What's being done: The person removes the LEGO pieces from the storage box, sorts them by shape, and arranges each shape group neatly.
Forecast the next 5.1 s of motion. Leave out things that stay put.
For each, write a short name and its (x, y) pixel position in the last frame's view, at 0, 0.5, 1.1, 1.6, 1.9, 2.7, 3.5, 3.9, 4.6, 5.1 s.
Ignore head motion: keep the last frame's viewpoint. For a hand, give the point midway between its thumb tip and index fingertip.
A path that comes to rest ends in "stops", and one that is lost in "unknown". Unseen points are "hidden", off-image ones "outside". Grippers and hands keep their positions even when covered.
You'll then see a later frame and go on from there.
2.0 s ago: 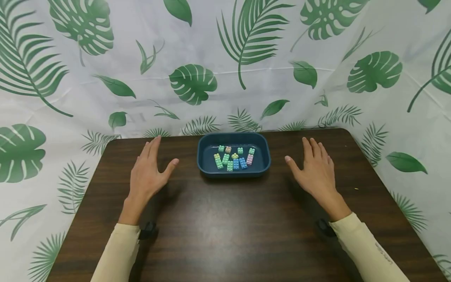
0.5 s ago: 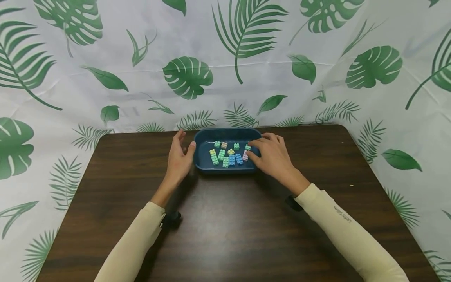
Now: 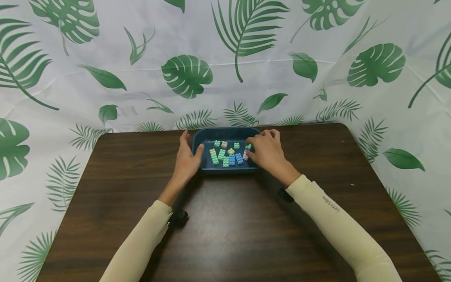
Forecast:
pink rectangular LEGO brick: (246, 155) (246, 154) (245, 155) (246, 155) (244, 153) (224, 164) (213, 192) (213, 198) stops
right hand: (247, 149) (245, 152) (245, 154) (245, 154) (244, 151) (224, 165) (213, 192) (214, 199) (213, 201) (215, 193)

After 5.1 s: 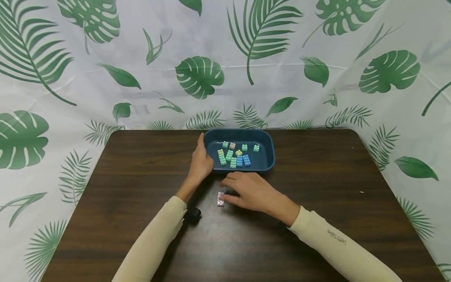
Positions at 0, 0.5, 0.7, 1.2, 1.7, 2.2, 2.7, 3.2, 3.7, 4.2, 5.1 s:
blue rectangular LEGO brick: (247, 161) (247, 161) (247, 161) (247, 161) (246, 159) (246, 160) (247, 158) (248, 153) (245, 157) (234, 178) (234, 197)
right hand: (223, 193) (239, 164) (247, 156) (246, 158) (245, 160) (245, 161) (247, 160) (249, 154) (246, 159) (235, 181) (234, 199)

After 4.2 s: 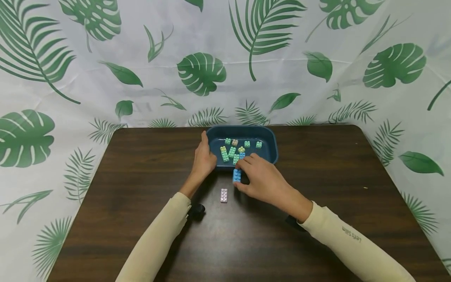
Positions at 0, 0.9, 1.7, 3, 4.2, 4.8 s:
blue rectangular LEGO brick: (237, 175) (236, 194) stops
right hand: (237, 178) (237, 196) (236, 197) (231, 174) (242, 157) (242, 159)

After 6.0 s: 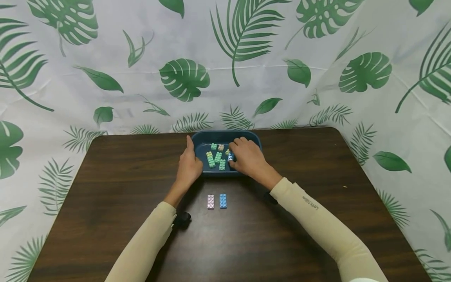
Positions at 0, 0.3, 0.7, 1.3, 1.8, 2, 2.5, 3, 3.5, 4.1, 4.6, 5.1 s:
blue rectangular LEGO brick: (230, 157) (232, 155) (236, 157) (236, 174) (235, 194) (237, 197) stops
right hand: (232, 156) (234, 153) (238, 157) (238, 176) (236, 196) (237, 199) (234, 201) (234, 202) (235, 201) (232, 201) (224, 192) (227, 162)

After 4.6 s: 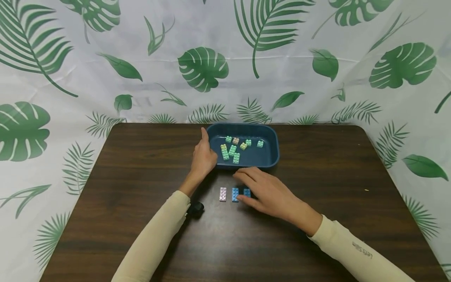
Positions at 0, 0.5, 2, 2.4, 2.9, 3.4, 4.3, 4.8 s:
green rectangular LEGO brick: (236, 158) (236, 158) (238, 157) (239, 155) (246, 150) (259, 159) (260, 194) (260, 194)
right hand: (238, 187) (242, 157) (237, 157) (238, 157) (247, 150) (259, 160) (259, 197) (260, 197)

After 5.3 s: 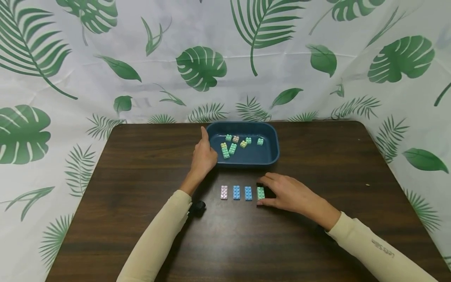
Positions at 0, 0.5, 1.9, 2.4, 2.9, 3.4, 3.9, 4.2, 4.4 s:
green rectangular LEGO brick: (233, 148) (233, 148) (233, 148) (233, 148) (234, 149) (237, 148) (251, 149) (260, 169) (266, 180)
right hand: (260, 193) (259, 171) (237, 151) (238, 152) (238, 152) (240, 150) (255, 150) (262, 170) (269, 181)

